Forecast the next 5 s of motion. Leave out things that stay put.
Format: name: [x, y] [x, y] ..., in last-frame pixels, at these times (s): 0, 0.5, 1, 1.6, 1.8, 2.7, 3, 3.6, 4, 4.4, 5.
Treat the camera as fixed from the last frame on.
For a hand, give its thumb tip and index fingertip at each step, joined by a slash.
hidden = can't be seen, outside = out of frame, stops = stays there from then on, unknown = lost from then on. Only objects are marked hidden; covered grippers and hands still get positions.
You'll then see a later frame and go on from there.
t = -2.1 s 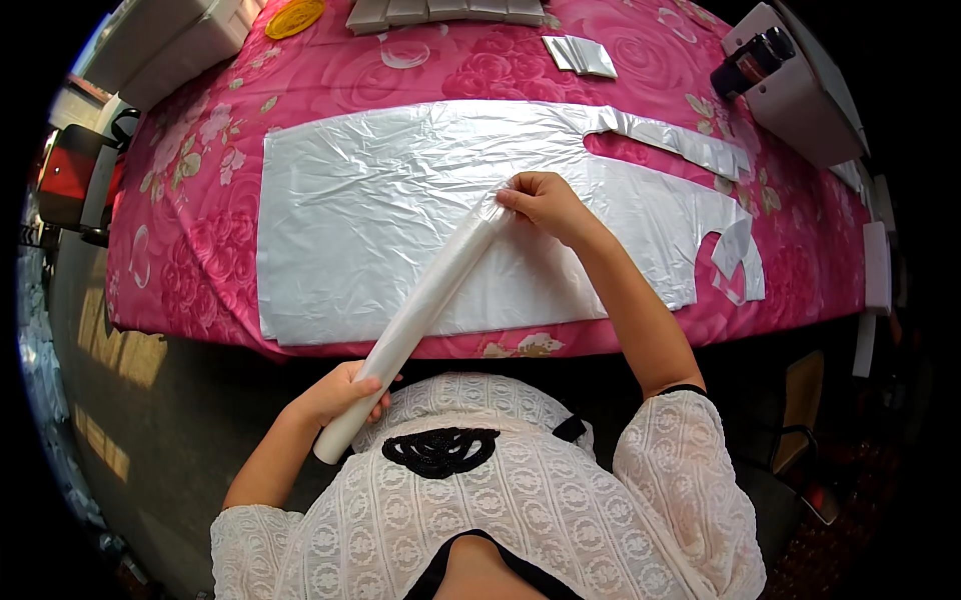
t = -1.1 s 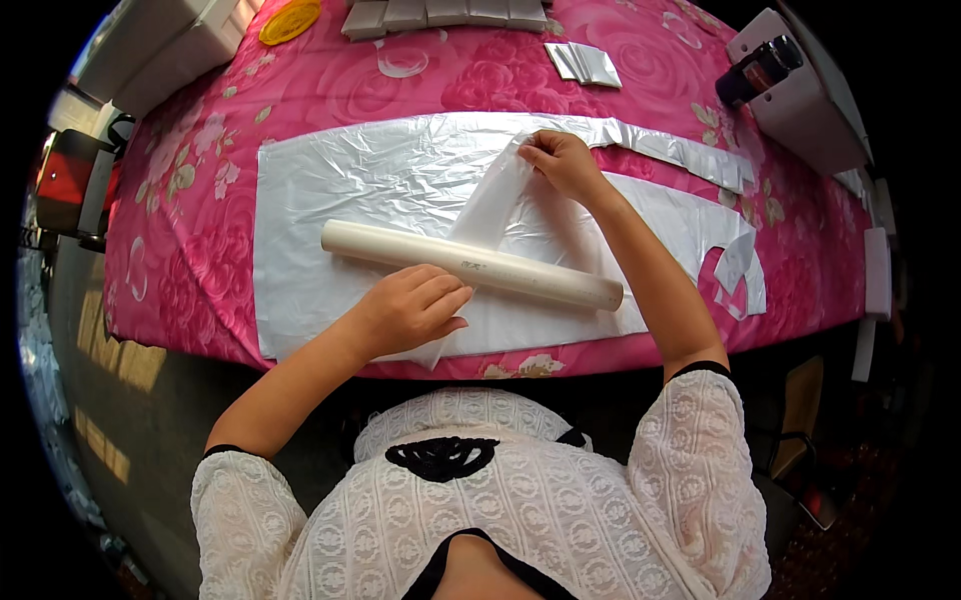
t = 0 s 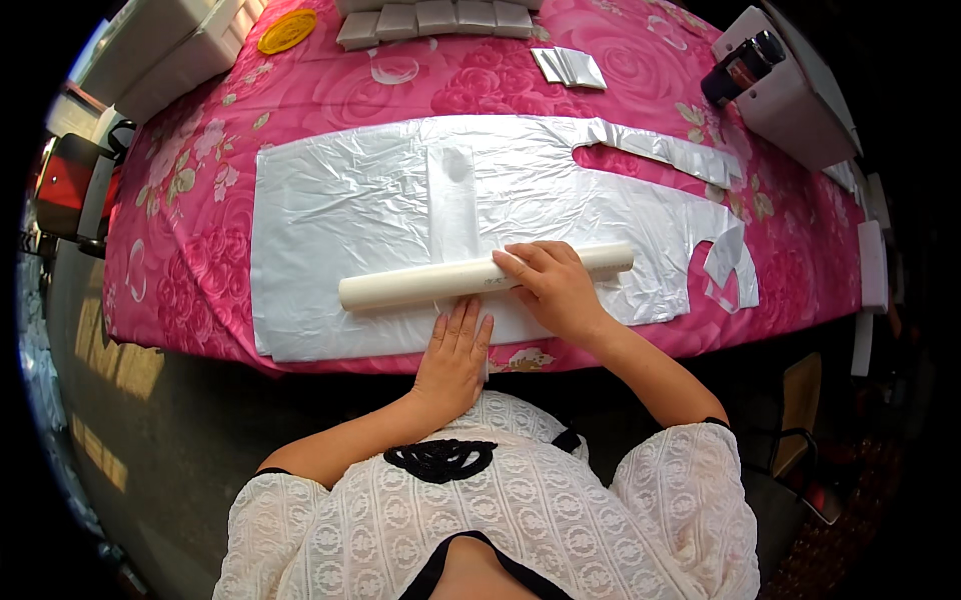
white plastic pipe: [486, 276] [458, 145] stops
translucent white plastic bag: [455, 252] [455, 256] [457, 268] [455, 224] [454, 226] [445, 278] [437, 260] [448, 257] [454, 261] [409, 324] [574, 75]
left hand: [476, 369]/[489, 314] [444, 371]/[471, 338] [442, 339]/[458, 302] [464, 315]/[457, 255] [464, 311]/[457, 254] [448, 336]/[449, 291] [428, 284]/[396, 244] [481, 295]/[434, 227] [482, 304]/[435, 225] [379, 375]/[389, 379] [422, 259]/[420, 218]
right hand: [520, 287]/[499, 256] [486, 162]/[462, 129] [487, 318]/[467, 293] [473, 254]/[480, 257] [473, 257]/[477, 225] [479, 298]/[468, 291] [452, 262]/[473, 275] [453, 258]/[472, 270] [471, 272]/[478, 243] [366, 350]/[364, 291] [591, 79]/[588, 79]

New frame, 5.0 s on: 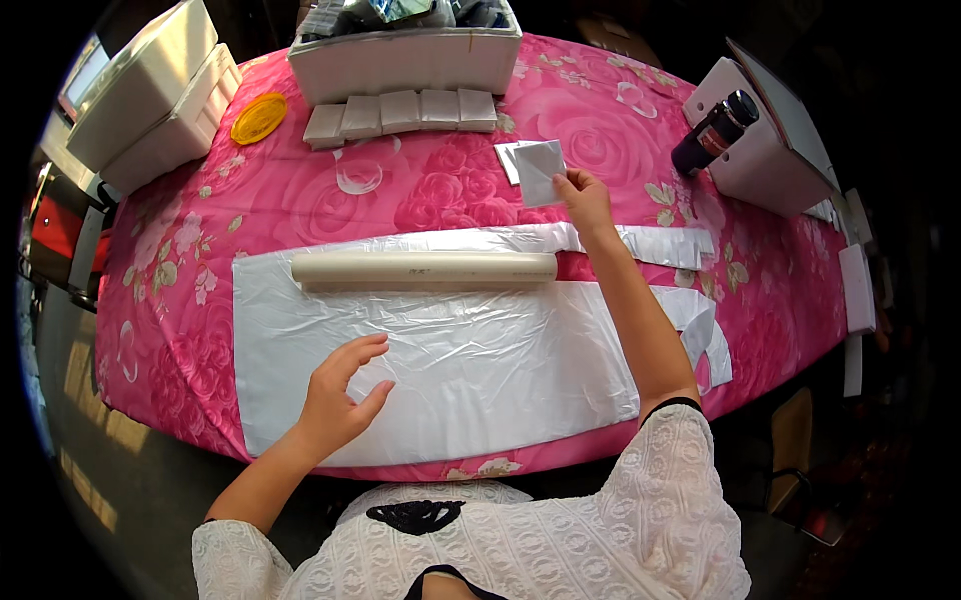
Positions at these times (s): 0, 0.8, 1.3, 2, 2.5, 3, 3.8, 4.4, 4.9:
white plastic pipe: [423, 268] [423, 268] [423, 268] [423, 268] [423, 268] [420, 273] [502, 347] [527, 363] [533, 370]
translucent white plastic bag: [538, 172] [547, 152] [485, 339] [520, 113] [515, 112] stops
stack of folded white bags: [512, 159] [539, 144] [485, 351] [520, 119] stops
translucent white plastic bag: [447, 345] [447, 345] [447, 345] [447, 345] [447, 345] [447, 345] [447, 345] [447, 345] [476, 348]
left hand: [389, 387]/[385, 351] [529, 158]/[520, 150] [477, 365]/[470, 330] [476, 379]/[469, 336] [477, 380]/[473, 337] [476, 374]/[480, 338] [516, 435]/[521, 382] [556, 451]/[557, 404] [565, 431]/[561, 386]
right hand: [555, 174]/[553, 173] [533, 165]/[534, 153] [494, 360]/[487, 327] [524, 123]/[524, 129] [507, 138]/[533, 113] [516, 303]/[506, 262] [696, 322]/[705, 303] [673, 317]/[685, 295] [608, 368]/[616, 367]

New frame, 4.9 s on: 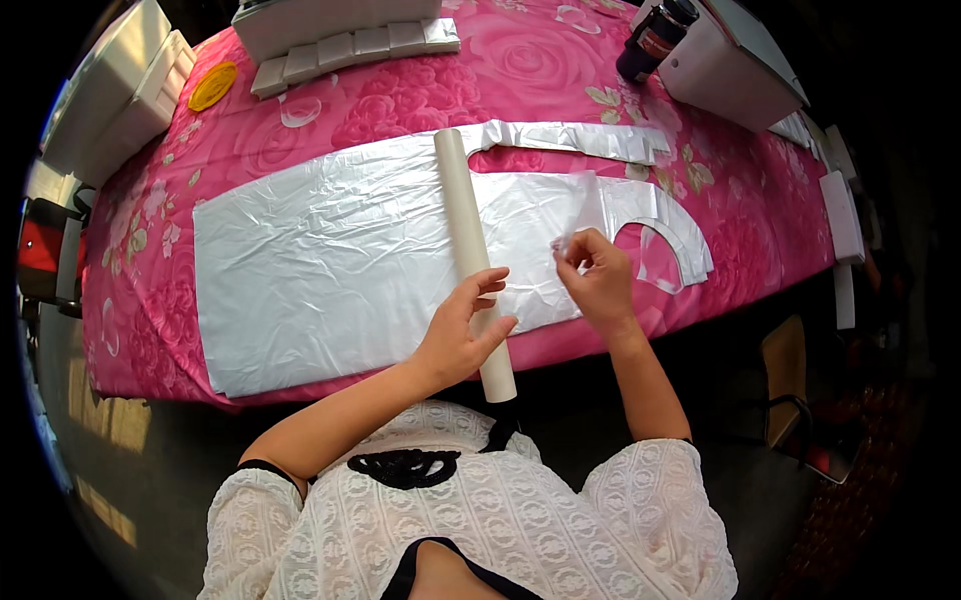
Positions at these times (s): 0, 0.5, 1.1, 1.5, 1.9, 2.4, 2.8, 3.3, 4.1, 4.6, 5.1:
white plastic pipe: [471, 258] [472, 261] [477, 265] [476, 251] [476, 251] [476, 251] [472, 264] [317, 299] [230, 315] [254, 261] [313, 268]
translucent white plastic bag: [423, 255] [376, 258] [363, 261] [362, 260] [365, 260] [345, 250] [325, 265] [301, 271] [228, 282] [257, 196] [318, 208]
left hand: [513, 321]/[506, 276] [255, 309]/[255, 308] [451, 283]/[445, 231] [459, 294]/[450, 236] [465, 293]/[450, 238] [483, 291]/[468, 234] [409, 332]/[406, 275] [273, 395]/[273, 368] [286, 412]/[280, 396] [307, 410]/[326, 372] [330, 408]/[348, 380]
right hand: [560, 257]/[568, 255] [482, 378]/[516, 350] [494, 382]/[515, 380] [476, 134]/[465, 145] [704, 111]/[683, 93] [223, 308]/[231, 266] [485, 279]/[468, 234] [302, 411]/[271, 386] [216, 321]/[239, 258] [196, 261]/[221, 226] [271, 265]/[289, 238]

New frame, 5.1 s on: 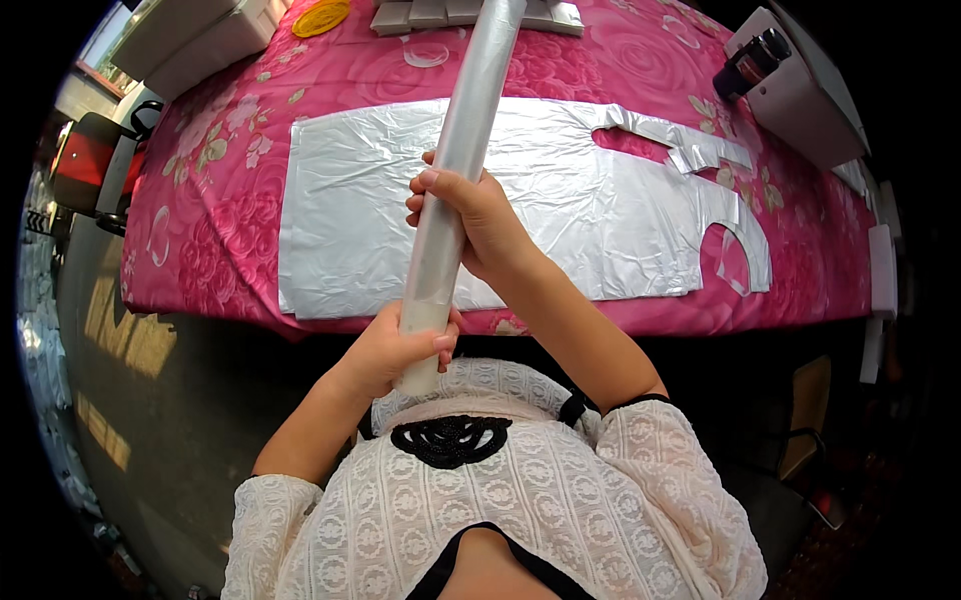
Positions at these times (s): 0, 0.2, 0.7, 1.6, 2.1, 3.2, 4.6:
white plastic pipe: [451, 192] [439, 224] [439, 298] [468, 284] [506, 220] [511, 188] [508, 119]
translucent white plastic bag: [463, 138] [452, 174] [466, 257] [528, 206] [514, 188] [494, 227] [492, 195]
left hand: [448, 332]/[458, 312] [408, 275]/[433, 295] [411, 354]/[420, 359] [396, 324]/[399, 288] [494, 348]/[511, 273] [499, 333]/[519, 299] [482, 234]/[468, 193]
right hand: [423, 173]/[425, 160] [407, 229]/[418, 212] [519, 163]/[520, 170] [579, 123]/[577, 128] [549, 119]/[548, 120] [543, 203]/[526, 169] [511, 227]/[517, 241]

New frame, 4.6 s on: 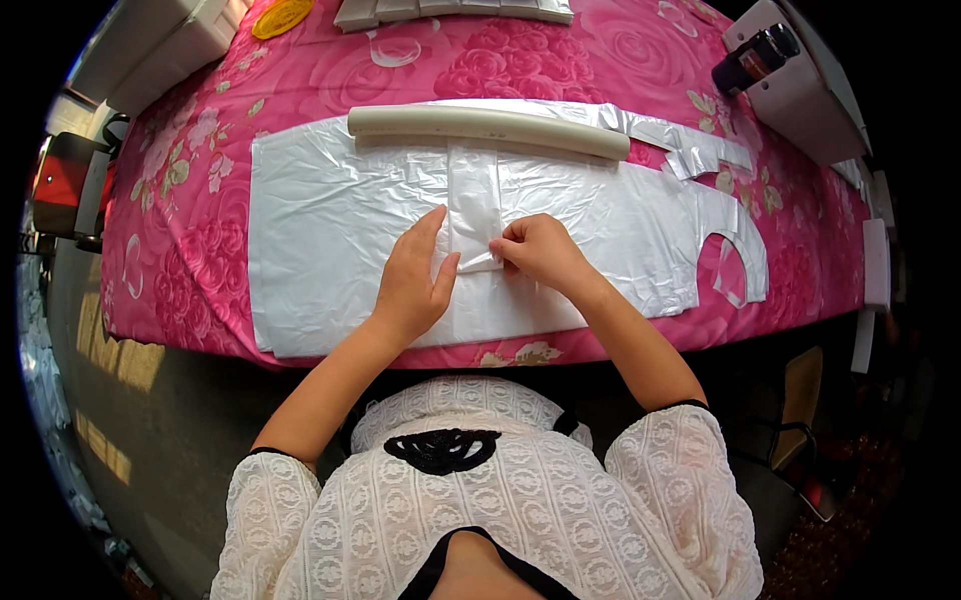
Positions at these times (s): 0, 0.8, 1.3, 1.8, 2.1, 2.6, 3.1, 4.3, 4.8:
white plastic pipe: [490, 124] [490, 124] [490, 124] [490, 124] [490, 124] [490, 124] [490, 124] [514, 150] [529, 231]
translucent white plastic bag: [475, 210] [479, 215] [472, 248] [468, 231] [474, 230] [479, 242] [453, 269] [460, 63] [460, 63]
left hand: [464, 260]/[447, 212] [466, 274]/[464, 269] [459, 292]/[455, 256] [453, 251]/[419, 206] [480, 266]/[467, 207] [507, 289]/[465, 202] [403, 362]/[409, 357] [403, 317]/[399, 272] [551, 304]/[551, 234]
right hand: [496, 246]/[502, 259] [512, 246]/[480, 227] [496, 270]/[494, 268] [475, 227]/[501, 246] [476, 224]/[505, 248] [487, 253]/[511, 248] [406, 287]/[409, 229] [594, 201]/[597, 162] [636, 251]/[643, 214]

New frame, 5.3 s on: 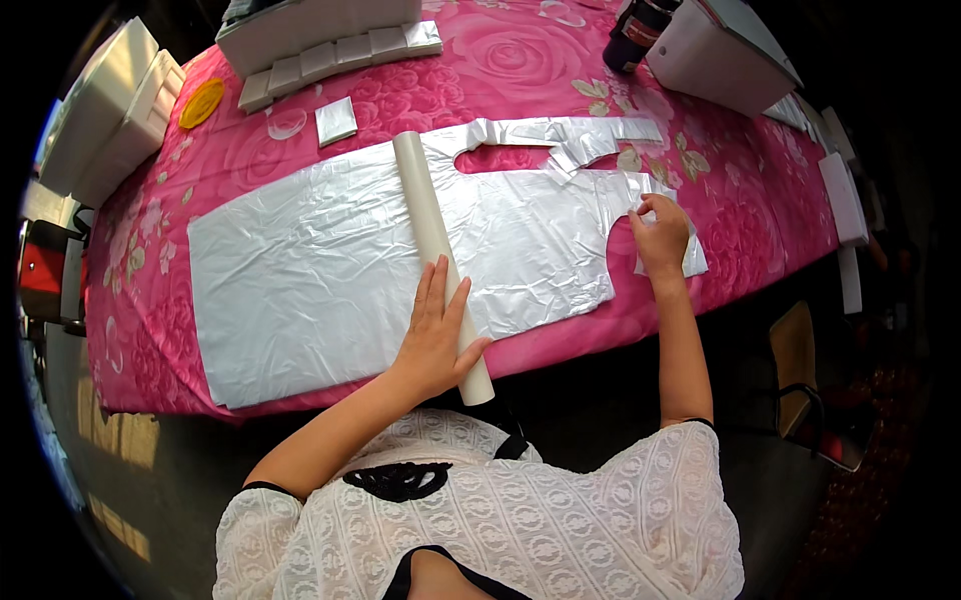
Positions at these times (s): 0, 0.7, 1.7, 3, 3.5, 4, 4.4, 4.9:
white plastic pipe: [438, 264] [434, 268] [467, 268] [458, 255] [458, 255] [459, 271] [466, 265] [444, 272]
translucent white plastic bag: [408, 258] [369, 264] [348, 268] [343, 262] [328, 265] [321, 275] [304, 283] [308, 280]
left hand: [480, 338]/[468, 278] [267, 305]/[269, 301] [456, 307]/[439, 250] [459, 313]/[443, 251] [473, 306]/[452, 250] [478, 310]/[463, 249] [342, 252]/[319, 208] [301, 299]/[285, 262]
right hand: [635, 208]/[647, 210] [463, 395]/[496, 386] [496, 389]/[514, 388] [669, 53]/[662, 48] [223, 329]/[214, 304] [425, 272]/[409, 236] [476, 304]/[456, 259] [432, 325]/[413, 285]

